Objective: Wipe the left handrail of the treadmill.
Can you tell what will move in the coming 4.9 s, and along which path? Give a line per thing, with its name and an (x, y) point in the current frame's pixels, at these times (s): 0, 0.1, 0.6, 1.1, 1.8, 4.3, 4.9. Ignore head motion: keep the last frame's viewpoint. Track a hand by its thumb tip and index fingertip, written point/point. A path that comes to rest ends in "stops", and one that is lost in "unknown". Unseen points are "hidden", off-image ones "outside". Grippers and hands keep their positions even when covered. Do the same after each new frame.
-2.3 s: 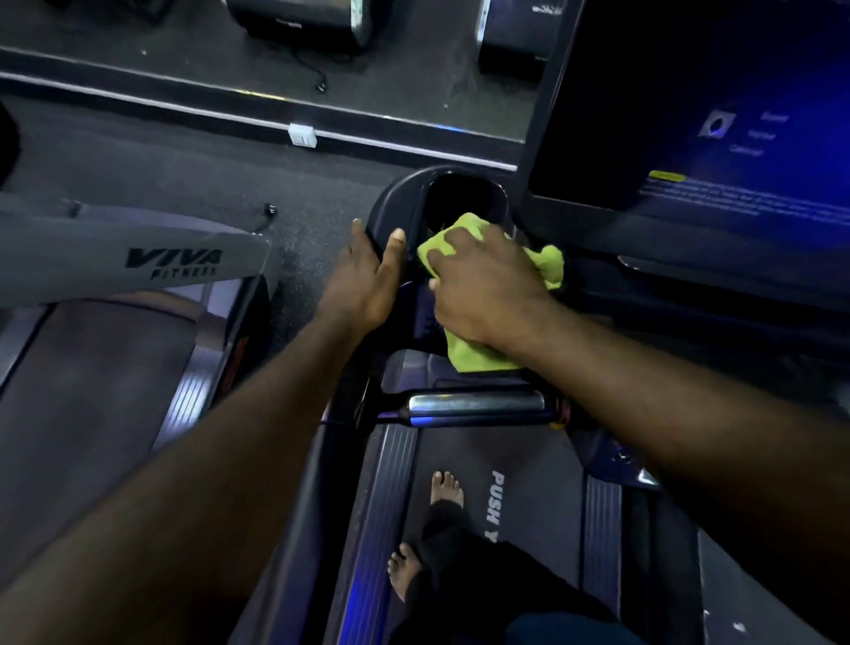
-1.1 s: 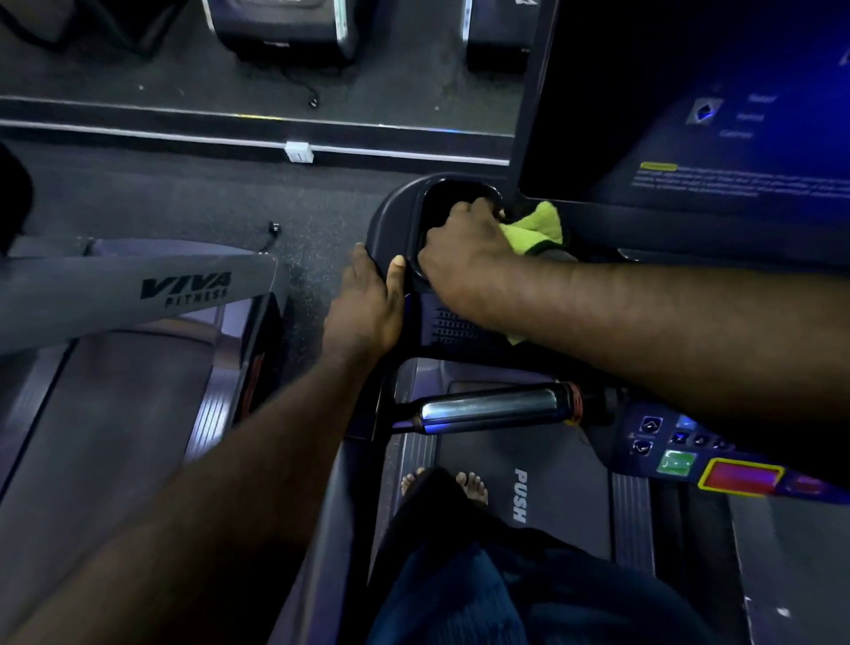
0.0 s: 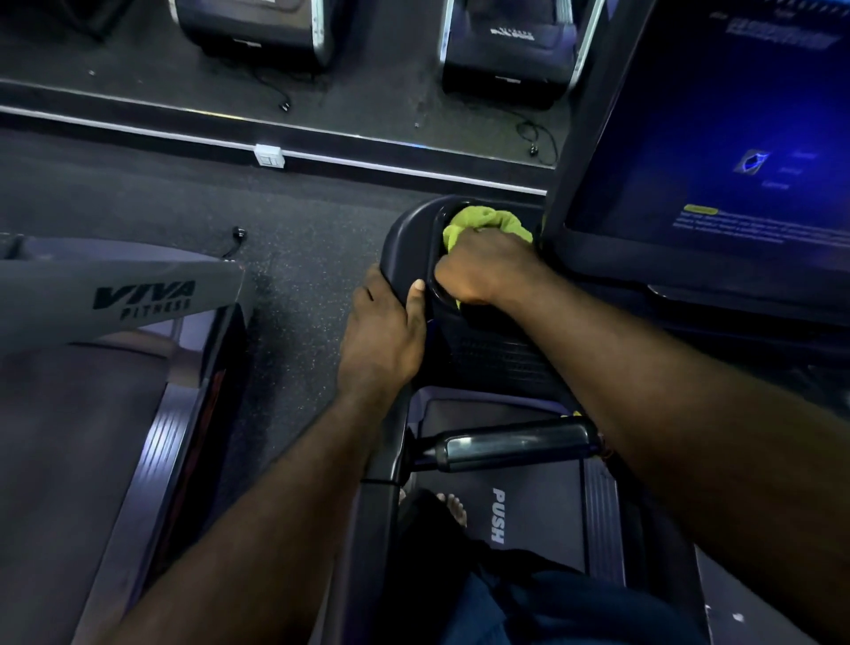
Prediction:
lime green cleaning cloth: (485, 229) (456, 233) (458, 249) (435, 220) (458, 213) (456, 246) (498, 224)
left hand: (418, 283)/(375, 267) (418, 284)/(375, 266) (420, 273)/(379, 267) (426, 276)/(377, 260) (459, 288)/(391, 263) (396, 286)/(389, 277) (379, 279)/(377, 266)
right hand: (450, 262)/(469, 255) (454, 252)/(466, 248) (471, 215)/(482, 216) (437, 275)/(451, 197) (465, 254)/(467, 257) (419, 224)/(440, 195) (472, 266)/(459, 233)

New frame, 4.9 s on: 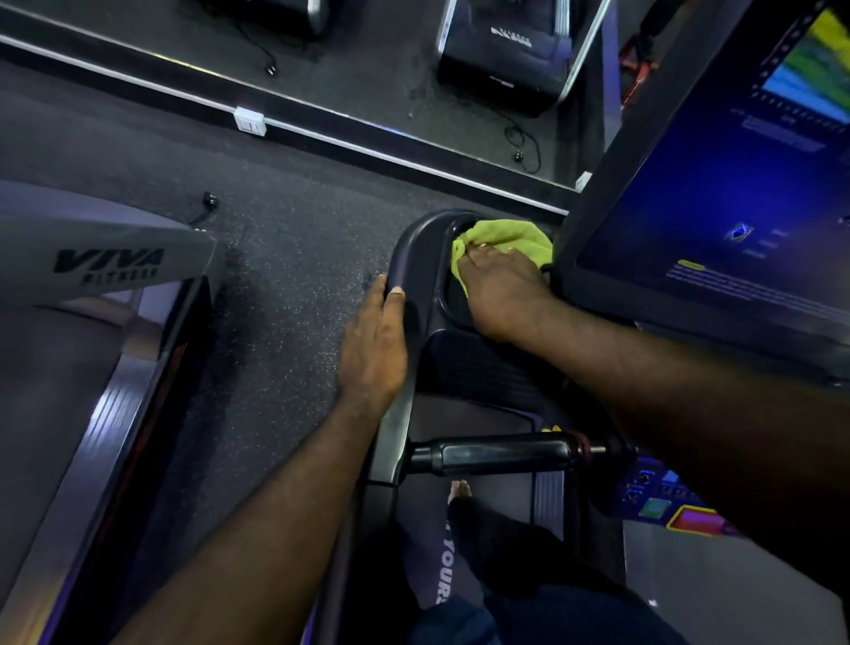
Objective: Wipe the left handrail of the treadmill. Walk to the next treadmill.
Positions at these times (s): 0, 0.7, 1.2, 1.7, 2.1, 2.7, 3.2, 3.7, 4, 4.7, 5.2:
lime green cleaning cloth: (505, 246) (492, 266) (481, 283) (497, 326) (476, 312) (598, 399) (583, 497) hidden hidden hidden hidden
left hand: (393, 290)/(387, 274) (401, 289)/(392, 282) (427, 294)/(401, 249) (442, 316)/(431, 266) (440, 368)/(409, 312) (539, 437)/(501, 453) (493, 546)/(490, 547) unknown

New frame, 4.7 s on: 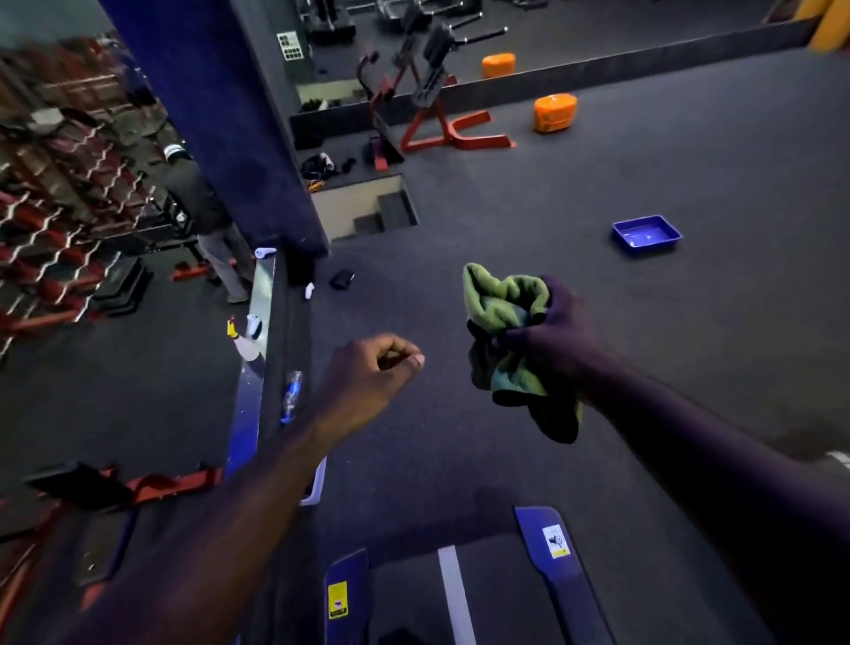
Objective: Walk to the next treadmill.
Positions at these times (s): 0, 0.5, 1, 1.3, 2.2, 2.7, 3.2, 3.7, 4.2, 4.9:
lime green cleaning cloth: (515, 339) (545, 193) (657, 195) (749, 183) outside outside outside outside hidden hidden
left hand: (423, 351)/(420, 352) (458, 191)/(454, 194) (605, 166)/(604, 165) (691, 154)/(688, 152) outside outside outside outside unknown
right hand: (493, 338)/(513, 289) (523, 189)/(551, 160) (647, 184)/(671, 171) (741, 164)/(777, 166) outside outside outside outside unknown

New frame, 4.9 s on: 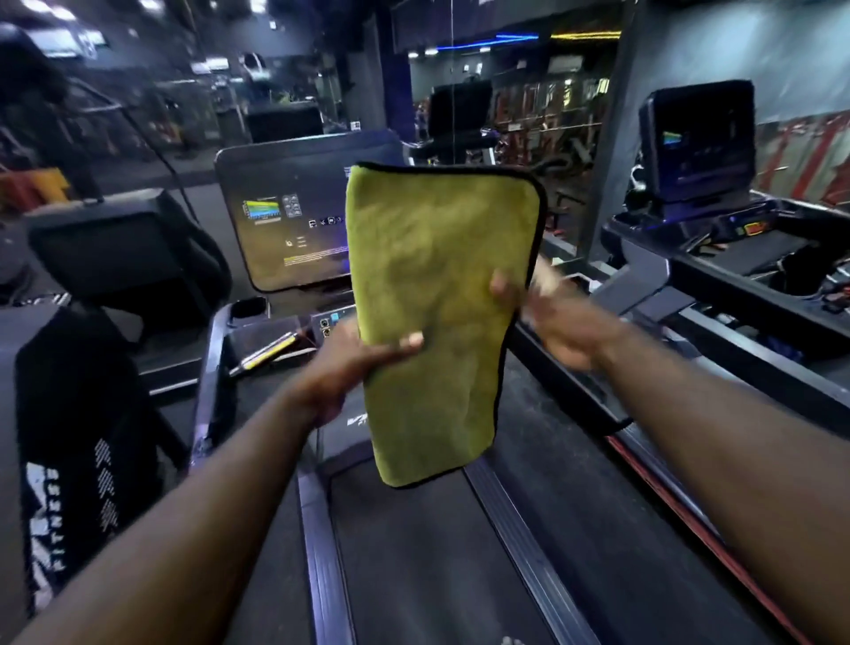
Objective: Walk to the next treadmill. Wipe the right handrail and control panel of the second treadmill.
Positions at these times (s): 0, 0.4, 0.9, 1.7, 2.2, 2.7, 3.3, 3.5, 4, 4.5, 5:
lime green cleaning cloth: (438, 319) (484, 363) (485, 325) (480, 272) (510, 253) (515, 246) (513, 271) (505, 289) (510, 298) (511, 303) (520, 311)
left hand: (425, 336)/(408, 311) (436, 312)/(435, 319) (459, 314)/(453, 288) (468, 259)/(484, 227) (493, 244)/(484, 227) (519, 235)/(511, 249) (500, 271)/(502, 277) (481, 294)/(488, 291) (471, 317)/(486, 300) (463, 313)/(482, 310) (467, 311)/(479, 309)
right hand: (489, 281)/(491, 253) (507, 324)/(505, 325) (509, 321)/(517, 306) (517, 271)/(531, 267) (535, 263)/(543, 258) (506, 271)/(511, 265) (497, 288)/(524, 256) (492, 292)/(518, 283) (500, 309)/(501, 289) (498, 311)/(502, 291) (507, 317)/(516, 300)

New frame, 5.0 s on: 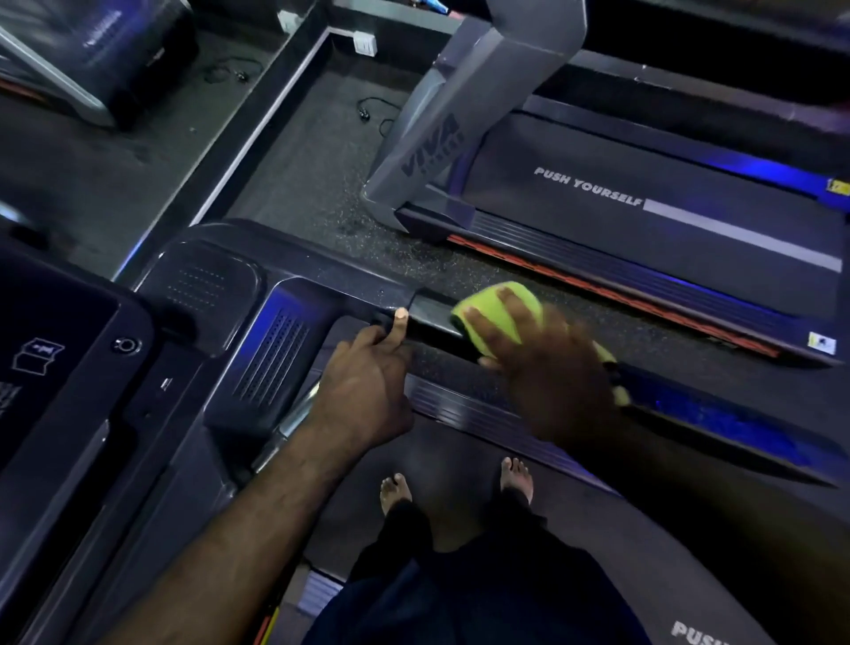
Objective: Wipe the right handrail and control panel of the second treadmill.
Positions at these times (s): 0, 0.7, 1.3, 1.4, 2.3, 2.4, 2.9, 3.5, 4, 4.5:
lime green cleaning cloth: (511, 330) (490, 298) (559, 317) (600, 345) (646, 363) (633, 362) (693, 382) (722, 392) (784, 425) (796, 422)
left hand: (404, 394)/(410, 357) (421, 407)/(422, 319) (516, 316)/(517, 295) (524, 328)/(540, 300) (557, 334)/(526, 299) (574, 320)/(543, 292) (601, 317)/(553, 327) (594, 322)/(546, 323) (592, 350)/(556, 330) (661, 372)/(586, 336)
right hand: (492, 355)/(481, 304) (456, 296)/(454, 263) (557, 338)/(559, 316) (592, 375)/(600, 338) (629, 399)/(648, 367) (623, 390)/(652, 362) (687, 409)/(672, 374) (729, 397)/(715, 376) (764, 452)/(764, 411) (786, 460)/(773, 412)

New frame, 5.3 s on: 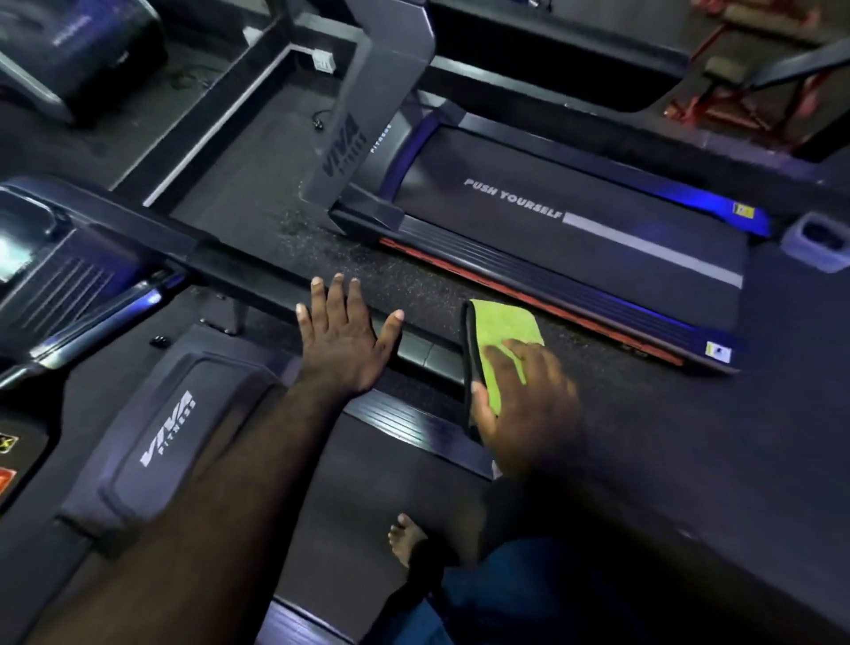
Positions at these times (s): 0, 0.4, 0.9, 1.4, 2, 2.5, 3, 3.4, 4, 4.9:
lime green cleaning cloth: (505, 352) (491, 347) (484, 345) (473, 336) (390, 304) (368, 290) (340, 275) (265, 241) (319, 279) (253, 332)
left hand: (396, 311)/(348, 280) (395, 309)/(344, 274) (448, 349)/(319, 298) (449, 353)/(320, 295) (447, 353)/(319, 295) (447, 352)/(318, 292) (444, 346)/(312, 295) (444, 346)/(312, 295) (421, 345)/(300, 324) (270, 396)/(296, 393)
right hand: (479, 378)/(488, 354) (481, 375)/(485, 344) (497, 348)/(459, 329) (468, 336)/(430, 318) (402, 314)/(370, 299) (373, 303)/(340, 290) (350, 291)/(311, 281) (275, 265)/(248, 254) (317, 308)/(279, 287) (284, 358)/(279, 341)

